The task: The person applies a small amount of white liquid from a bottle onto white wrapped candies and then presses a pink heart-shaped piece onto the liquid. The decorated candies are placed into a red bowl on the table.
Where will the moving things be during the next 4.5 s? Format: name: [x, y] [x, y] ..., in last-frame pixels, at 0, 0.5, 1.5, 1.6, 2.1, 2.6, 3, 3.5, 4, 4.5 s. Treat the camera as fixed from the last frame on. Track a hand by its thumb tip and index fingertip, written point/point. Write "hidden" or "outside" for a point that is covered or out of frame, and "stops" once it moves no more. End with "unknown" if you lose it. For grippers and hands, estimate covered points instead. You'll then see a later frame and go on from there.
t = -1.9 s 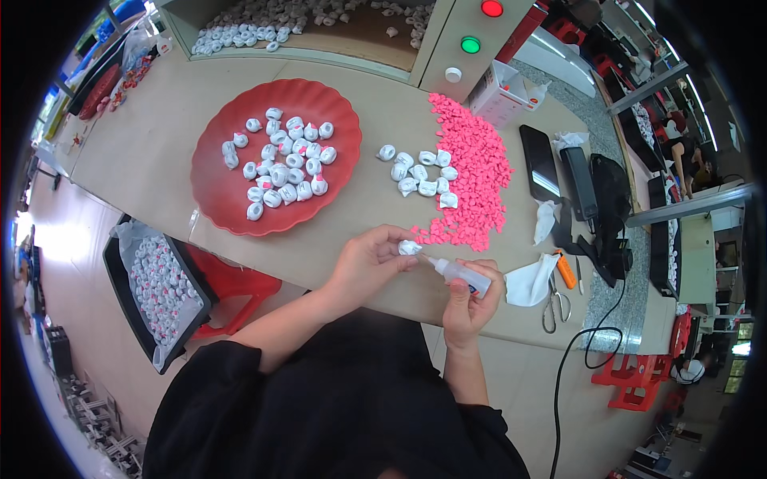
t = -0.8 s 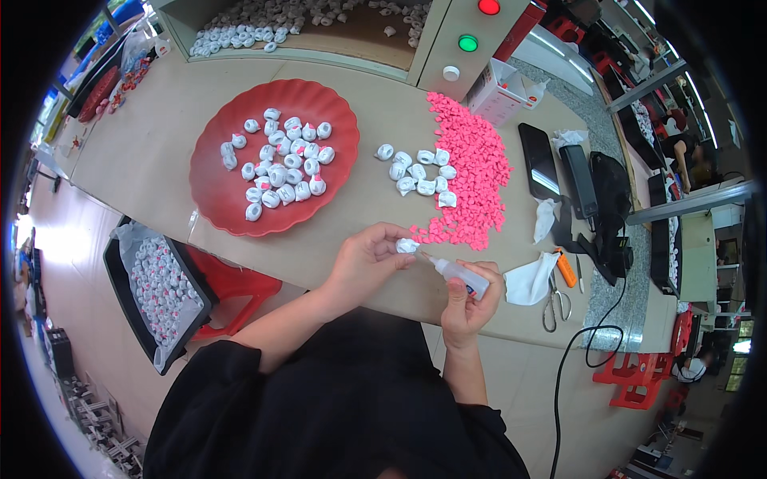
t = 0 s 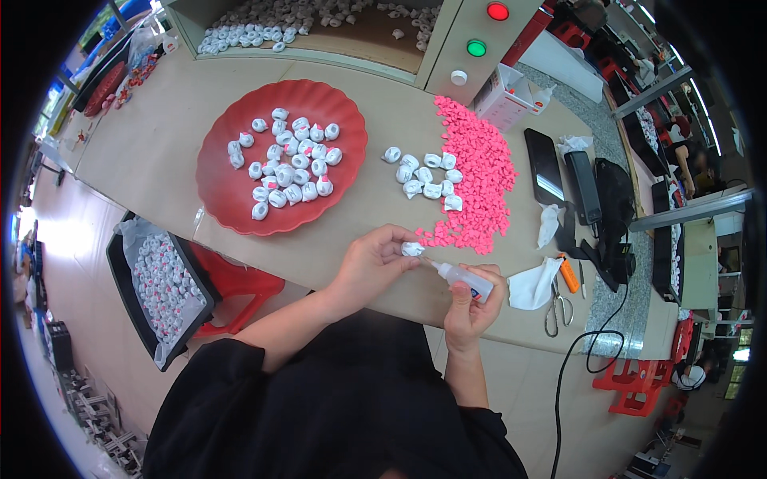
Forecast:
small plastic glue bottle: [467, 280] [499, 269] [464, 265] [472, 270] [465, 285] [460, 284] [460, 283] [458, 282] [451, 283] [457, 281]
white wrapped candy: [411, 249] [406, 240] [401, 235] [404, 236] [422, 250] [423, 257] [422, 261] [418, 257] [416, 257] [424, 255]
pink heart-shaped piece: hidden hidden hidden hidden [441, 261] [428, 264] stops
left hand: [413, 260]/[415, 242] [409, 254]/[407, 232] [404, 247]/[403, 225] [406, 248]/[405, 227] [417, 258]/[424, 241] [418, 265]/[426, 251] [418, 267]/[425, 256] [416, 263]/[421, 254] [418, 262]/[421, 252] [423, 257]/[435, 252]
right hand: [457, 282]/[471, 271] [486, 271]/[506, 256] [444, 255]/[446, 249] [447, 256]/[448, 252] [446, 263]/[446, 259] [436, 267]/[438, 263] [435, 265]/[437, 261] [429, 267]/[429, 259] [427, 267]/[427, 261] [434, 265]/[434, 259]

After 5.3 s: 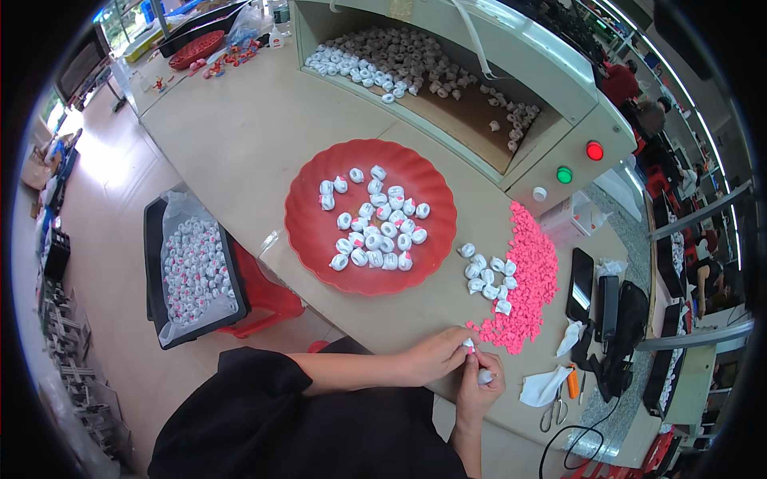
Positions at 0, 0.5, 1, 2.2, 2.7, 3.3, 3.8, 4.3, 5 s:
small plastic glue bottle: [484, 376] [483, 375] [469, 377] [480, 373] [487, 360] [504, 361] [507, 372] [501, 371] [500, 371]
white wrapped candy: [469, 344] [465, 341] [458, 341] [456, 338] [393, 243] stops
white wrapped candy: [476, 285] [476, 285] [476, 285] [476, 285] [476, 285] [462, 320] [462, 334] stops
left hand: [463, 350]/[475, 339] [465, 343]/[475, 338] [462, 346]/[474, 340] [464, 350]/[472, 342] [410, 259]/[416, 239] [461, 330]/[469, 311] [458, 343]/[466, 326] stops
right hand: [471, 357]/[474, 351] [469, 354]/[474, 346] [463, 358]/[471, 352] [468, 354]/[469, 349] [482, 357]/[497, 344] [502, 362]/[512, 350] [502, 373]/[510, 363] [495, 373]/[505, 363] [494, 372]/[505, 363]

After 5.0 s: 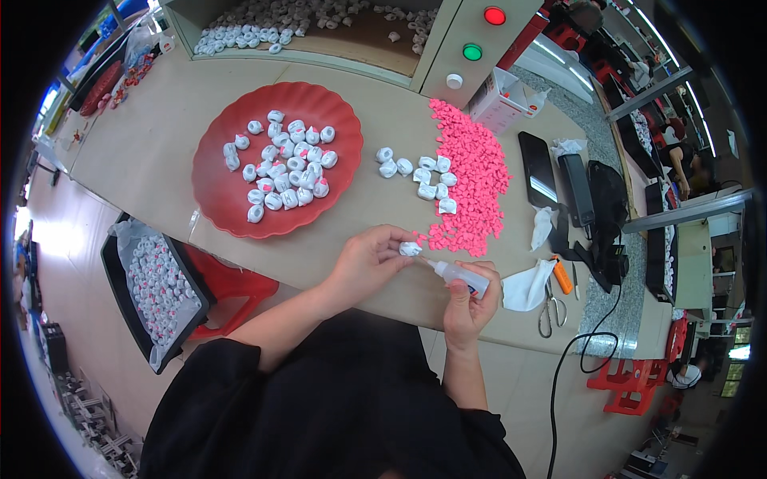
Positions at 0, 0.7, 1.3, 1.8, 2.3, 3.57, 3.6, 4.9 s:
small plastic glue bottle: [463, 278] [463, 278] [462, 277] [459, 280] [461, 278] [486, 267] [483, 267] [451, 271]
white wrapped candy: [410, 249] [411, 249] [411, 249] [411, 249] [409, 247] [396, 236] [397, 236] [414, 255]
right hand: [454, 280]/[466, 267] [453, 281]/[465, 268] [452, 280]/[466, 267] [442, 280]/[463, 269] [446, 279]/[465, 268] [468, 267]/[483, 255] [463, 266]/[477, 256] [418, 268]/[427, 264]

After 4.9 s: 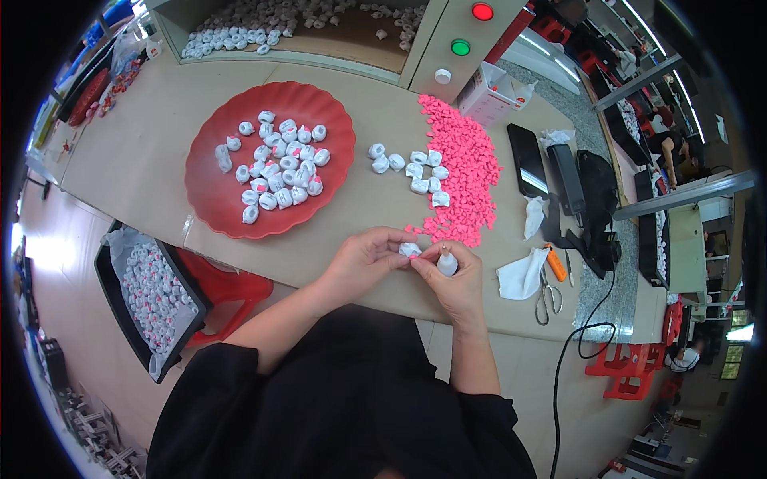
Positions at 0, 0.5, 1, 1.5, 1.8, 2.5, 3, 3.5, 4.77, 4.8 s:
small plastic glue bottle: [447, 263] [446, 261] [439, 270] [428, 276] [428, 275] [453, 154] [436, 187] [472, 249] [455, 278] [455, 278]
white wrapped candy: [410, 249] [406, 255] [403, 246] [406, 246] [405, 244] [244, 142] stops
white wrapped candy: hidden hidden hidden hidden hidden hidden hidden [389, 232] [400, 247] [400, 248]
cluster of white wrapped candies: [415, 170] [415, 170] [415, 170] [415, 170] [415, 170] [419, 171] [406, 209] [413, 207] stops
right hand: [414, 261]/[423, 257] [415, 257]/[421, 251] [414, 257]/[418, 248] [412, 258]/[419, 253] [413, 256]/[421, 248] [436, 160]/[440, 137] [414, 184]/[422, 163] [466, 252]/[474, 236] [445, 281]/[462, 268] [445, 281]/[462, 268]

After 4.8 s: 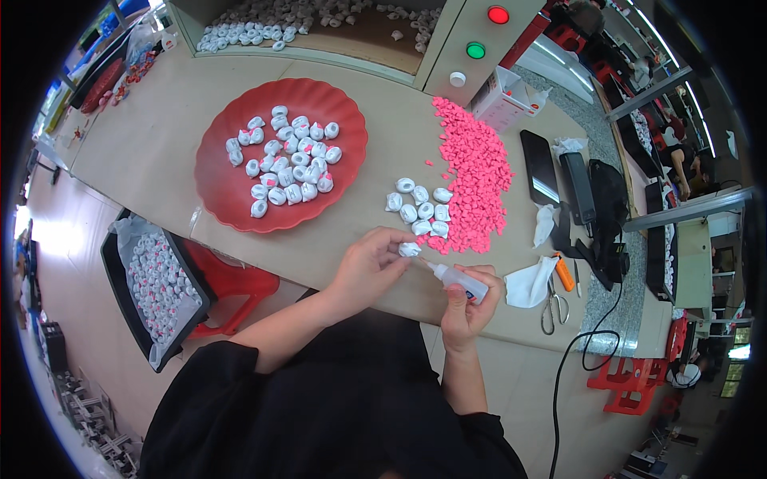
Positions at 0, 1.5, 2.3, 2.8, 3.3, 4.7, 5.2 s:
small plastic glue bottle: [463, 283] [463, 281] [467, 282] [498, 266] [484, 265] [459, 279] [454, 276]
pink heart-shaped piece: hidden hidden hidden hidden [463, 250] [423, 263] [419, 268]
left hand: [404, 260]/[412, 240] [406, 262]/[410, 242] [407, 262]/[413, 241] [405, 260]/[408, 238] [405, 261]/[408, 240] [408, 263]/[417, 246] [407, 269]/[421, 255]
right hand: [452, 285]/[470, 272] [449, 283]/[469, 272] [454, 282]/[473, 272] [484, 270]/[503, 256] [467, 255]/[473, 252] [429, 268]/[437, 263] [421, 269]/[429, 261]

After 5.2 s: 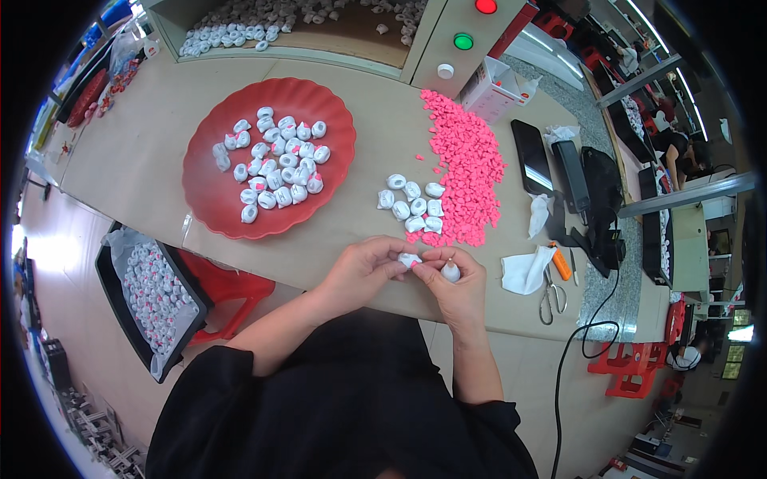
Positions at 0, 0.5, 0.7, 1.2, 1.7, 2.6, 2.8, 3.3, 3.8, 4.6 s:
small plastic glue bottle: [451, 271] [444, 275] [440, 277] [445, 273] [439, 274] [458, 259] [467, 255] [482, 262] [468, 274] hidden
white wrapped candy: [409, 259] [404, 251] [404, 252] [406, 247] [403, 249] [278, 177] stops
white wrapped candy: [386, 199] [386, 199] [386, 199] [386, 199] [386, 199] [386, 199] [385, 199] [405, 245] stops
left hand: [403, 266]/[416, 251] [404, 257]/[412, 244] [405, 257]/[410, 247] [407, 253]/[413, 243] [404, 254]/[409, 247] [382, 213]/[381, 189] [382, 213]/[382, 190] [407, 254]/[412, 234] stops
right hand: [417, 266]/[425, 257] [415, 261]/[416, 251] [414, 262]/[416, 253] [417, 258]/[419, 248] [415, 260]/[416, 253] [458, 257]/[458, 241] [472, 258]/[473, 242] [489, 267]/[488, 251] [460, 278]/[472, 263] unknown

